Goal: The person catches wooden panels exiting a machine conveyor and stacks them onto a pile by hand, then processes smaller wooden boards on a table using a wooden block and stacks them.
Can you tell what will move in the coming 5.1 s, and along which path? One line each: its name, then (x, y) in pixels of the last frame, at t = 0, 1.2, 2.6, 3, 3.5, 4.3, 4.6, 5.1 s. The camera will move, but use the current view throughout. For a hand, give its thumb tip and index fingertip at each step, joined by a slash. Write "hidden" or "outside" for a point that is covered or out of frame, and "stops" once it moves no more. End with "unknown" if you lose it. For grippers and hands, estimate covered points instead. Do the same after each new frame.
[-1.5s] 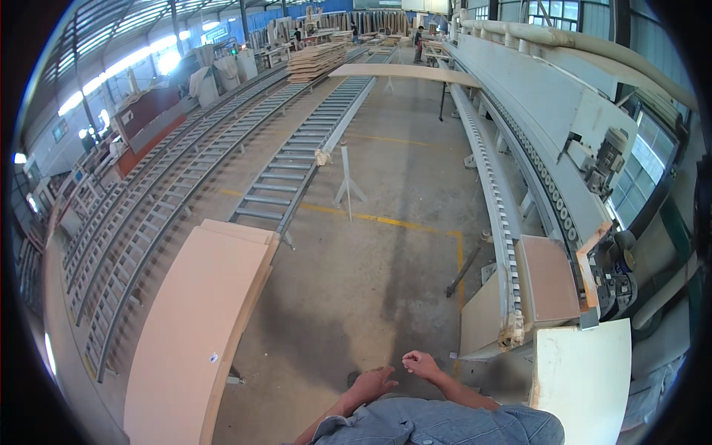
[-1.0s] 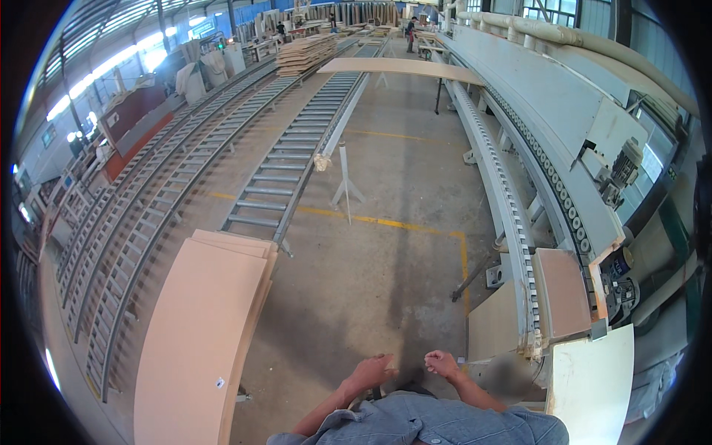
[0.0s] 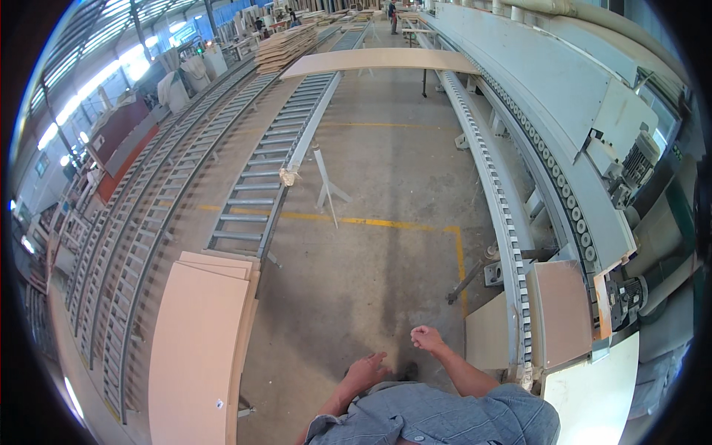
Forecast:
large wooden panel: (380, 59) (380, 59) (380, 59) (380, 59) (380, 59) (380, 59) (380, 59) (358, 130)
left hand: (389, 371)/(384, 357) (376, 367)/(373, 353) (366, 353)/(357, 341) (336, 327)/(337, 323) (317, 291)/(324, 291) (303, 242)/(309, 249) (301, 214)/(309, 221) (290, 223)/(301, 225)
right hand: (412, 334)/(412, 334) (401, 342)/(401, 342) (397, 339)/(397, 339) (395, 339)/(396, 338) (414, 313)/(413, 312) (402, 215)/(404, 213) (399, 183)/(404, 179) (407, 156)/(418, 146)

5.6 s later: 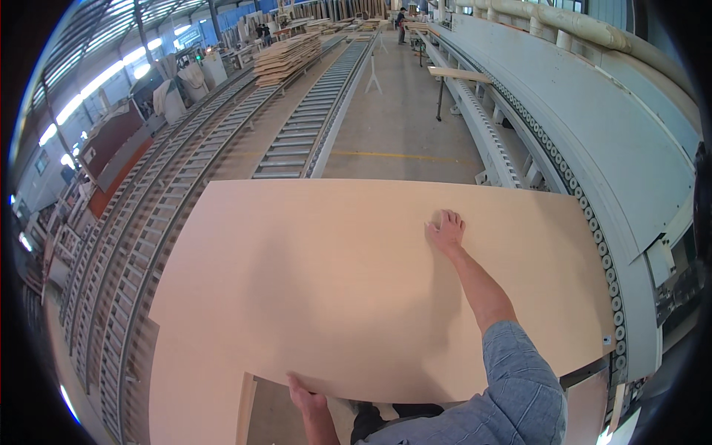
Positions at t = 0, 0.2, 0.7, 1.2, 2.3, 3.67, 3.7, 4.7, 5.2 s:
large wooden panel: (384, 284) (350, 307) (370, 376) outside hidden hidden hidden hidden hidden
left hand: (288, 375)/(295, 363) (288, 396)/(296, 383) (285, 434)/(291, 430) outside outside unknown
right hand: (429, 226)/(442, 210) (428, 226)/(444, 209) (436, 226)/(453, 215) (436, 260)/(453, 256) (425, 334)/(447, 325) (396, 421)/(416, 407) (394, 420)/(411, 407) (202, 405)/(218, 389) (147, 415)/(149, 399)

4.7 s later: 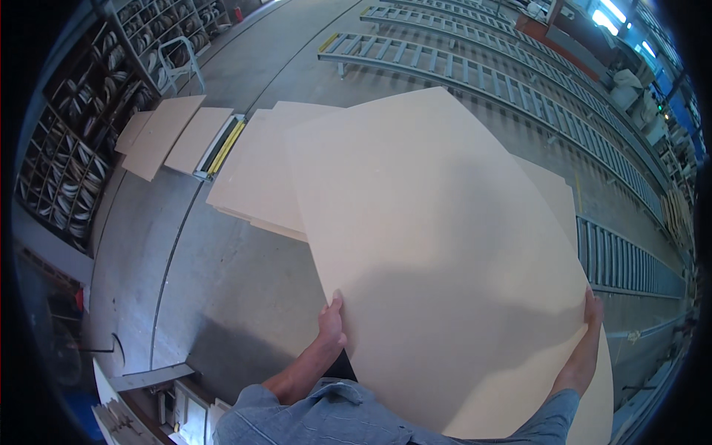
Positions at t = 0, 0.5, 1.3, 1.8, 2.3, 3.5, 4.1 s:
large wooden panel: (456, 284) (418, 230) (384, 214) (390, 215) (409, 236) (379, 220) (398, 217)
left hand: (337, 294)/(345, 295) (309, 278)/(312, 279) (316, 286)/(318, 290) (308, 285)/(318, 288) (313, 256)/(326, 263) (329, 267)/(340, 269) (338, 258)/(349, 264)
right hand: (588, 288)/(590, 300) (526, 173)/(540, 179) (453, 143)/(467, 144) (450, 174)/(459, 164) (468, 301)/(456, 309) (497, 290)/(484, 296) (499, 292)/(486, 295)

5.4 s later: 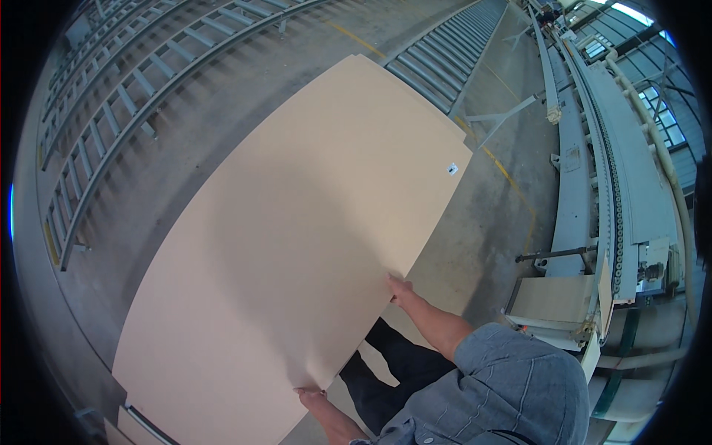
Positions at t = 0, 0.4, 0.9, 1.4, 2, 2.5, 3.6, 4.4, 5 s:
large wooden panel: (284, 250) (303, 241) (309, 240) (342, 178) stops
small notched wooden board: (604, 295) (604, 295) (604, 295) (604, 295) (604, 295) (604, 295) (596, 314) (576, 353) (568, 364)
left hand: (304, 398)/(316, 388) (317, 413)/(330, 410) (301, 386)/(310, 389) (304, 331)/(302, 330) (447, 301)/(440, 301) (585, 261)/(573, 255) (579, 278)/(575, 279) (564, 316)/(556, 317) (551, 337)/(543, 338)
right hand: (386, 273)/(388, 278) (385, 272)/(388, 273) (388, 293)/(404, 292) (463, 335)/(453, 340) (571, 314)/(561, 308) (583, 304)/(577, 299) (580, 322)/(579, 317) (554, 364)/(552, 359) (549, 376)/(545, 369)

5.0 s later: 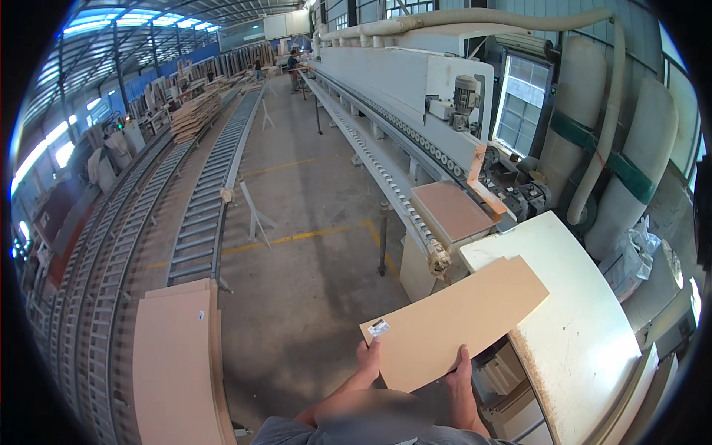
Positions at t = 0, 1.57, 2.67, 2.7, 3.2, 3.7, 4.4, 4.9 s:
small notched wooden board: (458, 320) (445, 363) (446, 363) (446, 363) (445, 362) (445, 362) (444, 366) (435, 375)
left hand: (377, 337)/(377, 344) (369, 380)/(369, 380) (377, 380)/(376, 382) (377, 380)/(375, 382) (376, 380)/(375, 382) (375, 380)/(376, 380) (374, 386)/(373, 385) (360, 390)/(360, 387)
right hand: (463, 347)/(456, 343) (456, 384)/(453, 379) (461, 385)/(458, 380) (461, 385)/(458, 380) (459, 385)/(456, 379) (459, 384)/(457, 378) (460, 387)/(458, 381) (451, 393)/(455, 386)

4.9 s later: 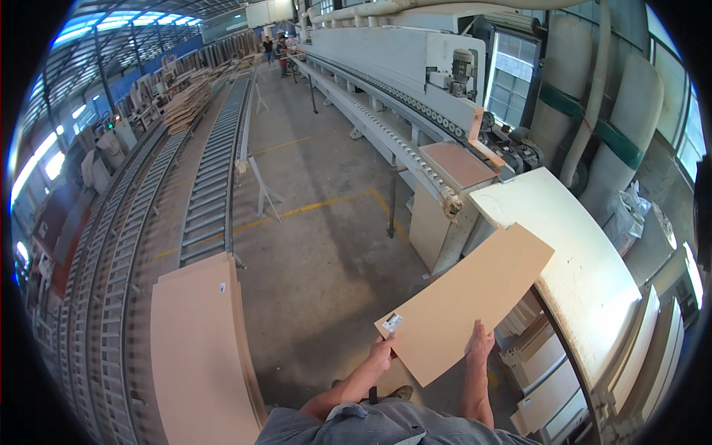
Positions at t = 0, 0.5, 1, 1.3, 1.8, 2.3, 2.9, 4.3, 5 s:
small notched wooden board: (467, 303) (429, 305) (366, 298) (362, 327) (393, 363) (395, 393) (389, 393) (318, 410) outside
left hand: (396, 333)/(394, 332) (355, 359)/(362, 359) (331, 379)/(346, 384) (332, 403)/(345, 406) (324, 411)/(327, 419) (322, 397)/(328, 394) (343, 388)/(346, 379) (215, 439)/(220, 439) (289, 427)/(287, 431)
right hand: (482, 322)/(482, 318) (431, 338)/(436, 333) (374, 342)/(378, 340) (374, 361)/(378, 359) (398, 384)/(398, 383) (410, 406)/(409, 407) (418, 408)/(417, 407) (410, 380)/(399, 379) outside

